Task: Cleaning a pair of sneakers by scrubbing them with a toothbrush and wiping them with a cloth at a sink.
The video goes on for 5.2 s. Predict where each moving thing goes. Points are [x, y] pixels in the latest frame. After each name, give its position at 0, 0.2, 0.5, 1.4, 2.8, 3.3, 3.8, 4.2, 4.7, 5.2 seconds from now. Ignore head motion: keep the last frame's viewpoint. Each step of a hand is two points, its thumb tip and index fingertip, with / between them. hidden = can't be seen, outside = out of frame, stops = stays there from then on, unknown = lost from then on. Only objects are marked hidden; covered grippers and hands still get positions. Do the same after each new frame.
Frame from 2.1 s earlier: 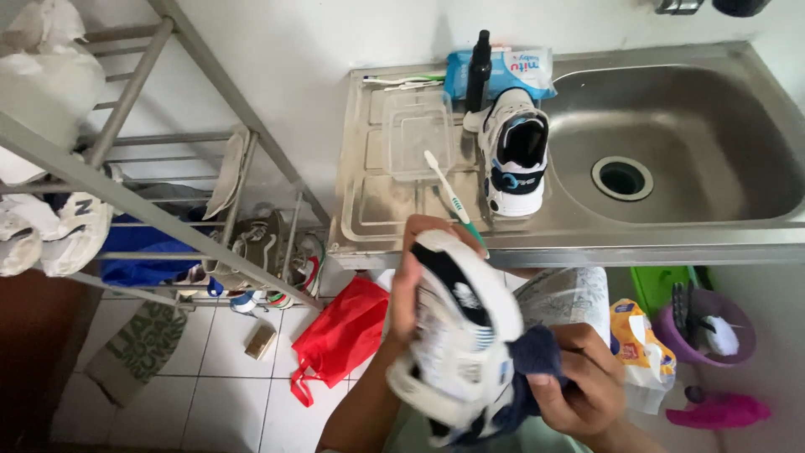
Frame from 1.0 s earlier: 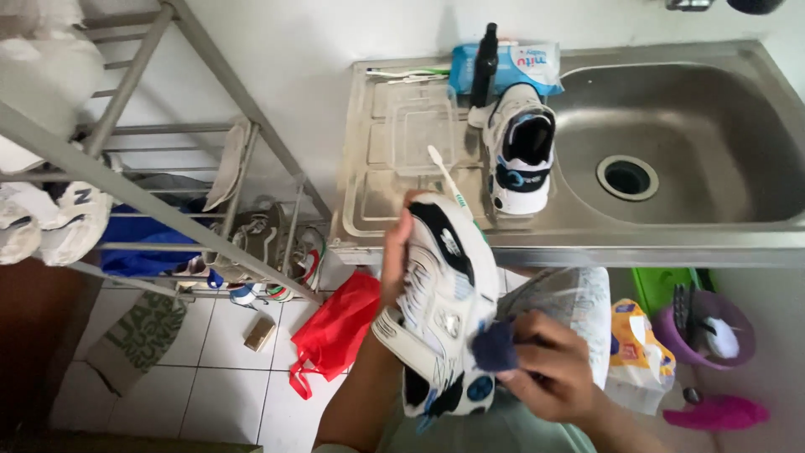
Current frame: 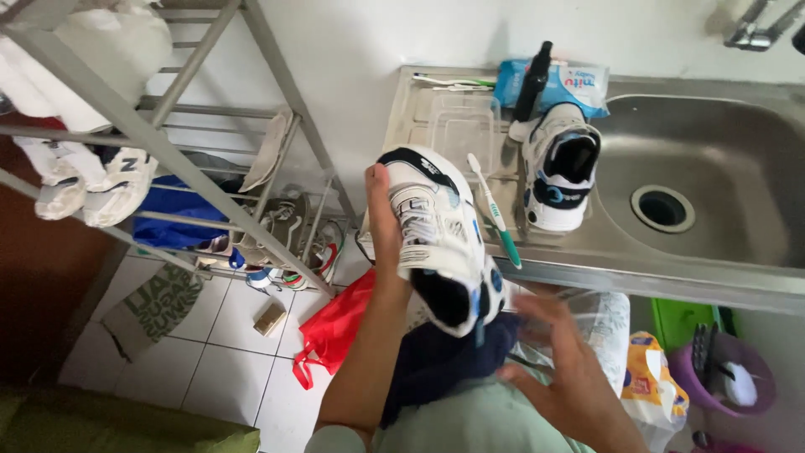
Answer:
white and black sneaker: [436, 239] [491, 259] [524, 276] [527, 306] [417, 252] [429, 264] [444, 287] [499, 307] [518, 318] [523, 316]
white and green toothbrush: [494, 210] [494, 210] [494, 210] [494, 210] [491, 163] [488, 161] [549, 220] [594, 281] [602, 298] [595, 316]
left hand: [381, 167]/[416, 171] [439, 194]/[452, 189] [486, 254]/[474, 166] [454, 288]/[493, 261] [402, 213]/[409, 211] [423, 216]/[418, 206] [457, 240]/[432, 252] [517, 263]/[471, 265] [537, 272]/[497, 279] [541, 271]/[503, 283]
right hand: [494, 370]/[509, 311] [470, 357]/[539, 265] [536, 367]/[534, 305] [590, 304]/[591, 247] [513, 198]/[509, 179] [507, 188]/[508, 175] [578, 240]/[578, 229] [625, 269]/[623, 274] [630, 287]/[630, 288] [632, 293]/[632, 300]

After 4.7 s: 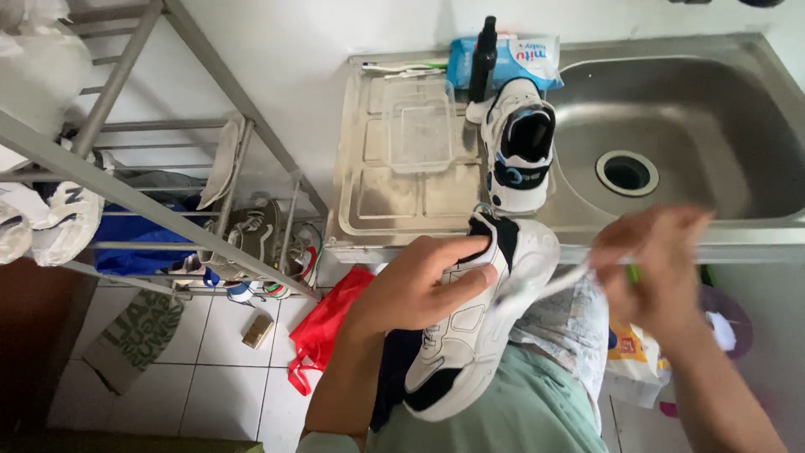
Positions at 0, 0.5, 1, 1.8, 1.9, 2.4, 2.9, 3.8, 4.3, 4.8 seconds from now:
white and black sneaker: [481, 315] [485, 313] [483, 301] [490, 297] [490, 302] [485, 339] [485, 353] [490, 341] [498, 345] [493, 354]
white and green toothbrush: [566, 279] [561, 298] [557, 318] [557, 313] [577, 276] [592, 308] [591, 309] [637, 298] [638, 286] [621, 306]
left hand: [494, 265]/[456, 277] [498, 265]/[462, 281] [482, 245]/[508, 228] [492, 260]/[484, 245] [493, 262]/[476, 273] [504, 312]/[465, 313] [506, 331]/[478, 330] [503, 302]/[462, 309] [507, 336]/[488, 333] [509, 368]/[501, 360]
right hand: [594, 264]/[594, 264] [596, 269]/[597, 276] [598, 278]/[600, 284] [599, 274]/[600, 284] [618, 255]/[617, 259] [626, 269]/[637, 277] [627, 262]/[633, 275] [685, 251]/[688, 253] [675, 241]/[679, 261] [632, 271]/[636, 289]

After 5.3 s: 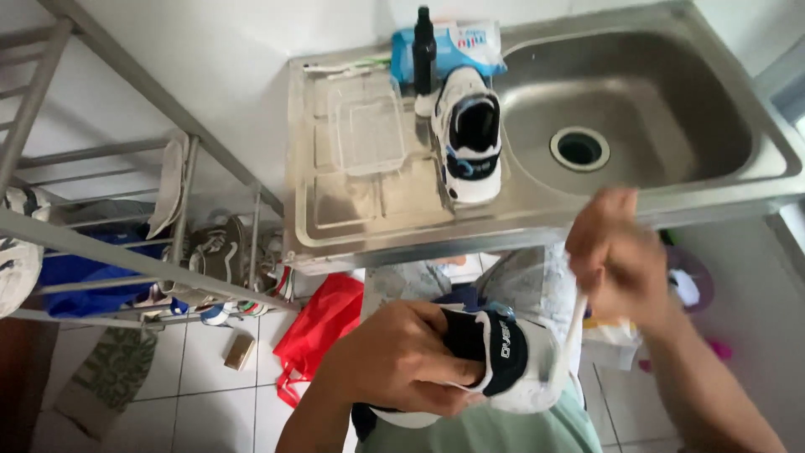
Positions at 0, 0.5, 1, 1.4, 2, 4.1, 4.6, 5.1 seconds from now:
white and black sneaker: [478, 362] [483, 378] [487, 369] [473, 359] [438, 322] [443, 346] [451, 343] [456, 329]
white and green toothbrush: [579, 315] [574, 335] [563, 362] [588, 296] [528, 305] [550, 354] [564, 316] [562, 320]
left hand: [479, 393]/[466, 390] [478, 394]/[471, 402] [482, 392]/[472, 395] [472, 376]/[455, 371] [423, 322]/[413, 339] [443, 362]/[418, 366] [452, 356]/[424, 361] [463, 356]/[434, 361]
right hand: [574, 272]/[586, 286] [563, 276]/[582, 295] [565, 284]/[584, 299] [600, 243]/[610, 263] [551, 261]/[556, 271] [641, 270]/[647, 289] [595, 249]/[590, 275] [593, 254]/[595, 274]

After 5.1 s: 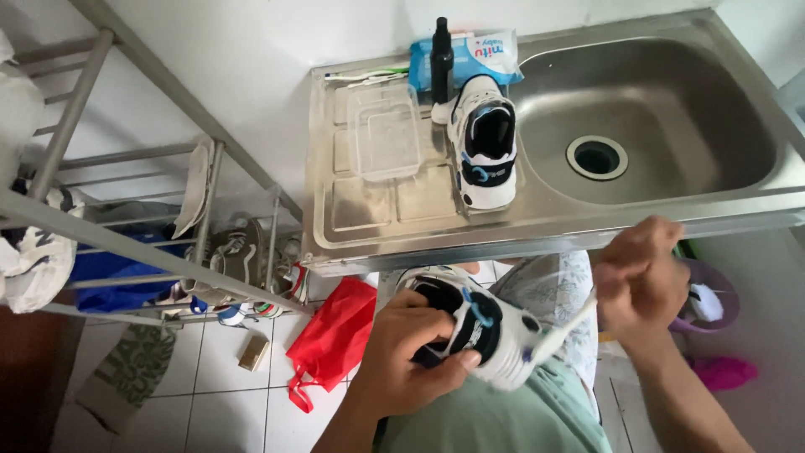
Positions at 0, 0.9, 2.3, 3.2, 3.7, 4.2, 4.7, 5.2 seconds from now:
white and black sneaker: [468, 325] [487, 347] [487, 365] [468, 353] [453, 342] [458, 335] [457, 344] [464, 361]
white and green toothbrush: [576, 321] [575, 343] [593, 338] [555, 349] [541, 317] [563, 298] [568, 310] [574, 313]
left hand: [474, 351]/[446, 356] [500, 400]/[451, 395] [484, 407]/[446, 391] [473, 341]/[465, 345] [465, 304]/[449, 316] [464, 292]/[439, 313] [473, 315]/[459, 322] [486, 339]/[469, 344]
right hand: [609, 255]/[611, 275] [583, 288]/[587, 307] [599, 276]/[604, 292] [610, 294]/[610, 295] [583, 284]/[586, 274] [597, 282]/[620, 265] [611, 257]/[627, 273] [597, 245]/[611, 268]

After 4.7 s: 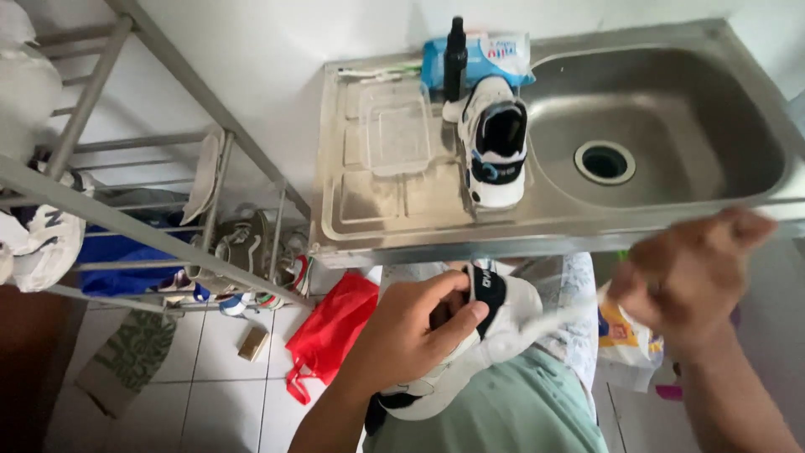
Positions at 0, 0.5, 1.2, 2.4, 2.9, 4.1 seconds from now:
white and black sneaker: [463, 340] [469, 357] [467, 360] [488, 341] [458, 338] [368, 313]
white and green toothbrush: [572, 312] [579, 315] [553, 348] [563, 348] [541, 331] [425, 176]
left hand: [480, 312]/[465, 318] [491, 336]/[474, 341] [497, 338]/[478, 341] [486, 355]/[468, 354] [460, 331]/[441, 336] [347, 288]/[353, 272]
right hand: [618, 261]/[633, 278] [605, 248]/[617, 272] [546, 295]/[576, 320] [579, 275]/[595, 299] [573, 266]/[583, 287] [443, 209]/[432, 190]

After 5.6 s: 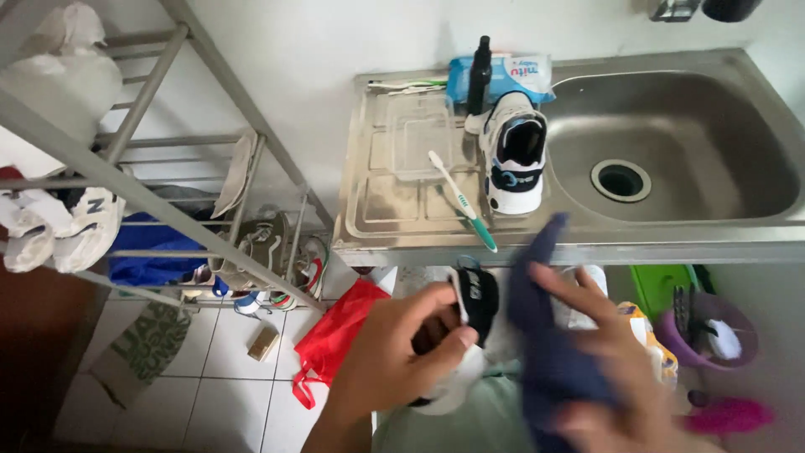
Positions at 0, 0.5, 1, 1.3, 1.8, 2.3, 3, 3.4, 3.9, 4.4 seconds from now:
white and black sneaker: [459, 337] [493, 330] [499, 333] [511, 332] [496, 346] [514, 340] [486, 340] [473, 320] [460, 319] [466, 320]
dark blue cloth: [553, 346] [557, 345] [562, 348] [572, 349] [567, 326] [604, 331] [616, 351] [605, 367] [561, 363] [577, 373]
left hand: [467, 333]/[460, 325] [511, 353]/[507, 345] [513, 333]/[509, 329] [498, 367]/[509, 315] [457, 383]/[517, 315] [466, 371]/[504, 336] [492, 310]/[492, 309] [473, 284]/[443, 303] [464, 287]/[461, 290] [471, 298]/[460, 289]
right hand: [584, 425]/[559, 302] [553, 361]/[565, 319] [584, 295]/[579, 296] [612, 281]/[629, 251] [553, 336]/[558, 253] [619, 305]/[622, 286] [618, 321]/[644, 289] [593, 317]/[641, 305] [579, 380]/[564, 305] [579, 344]/[599, 356]

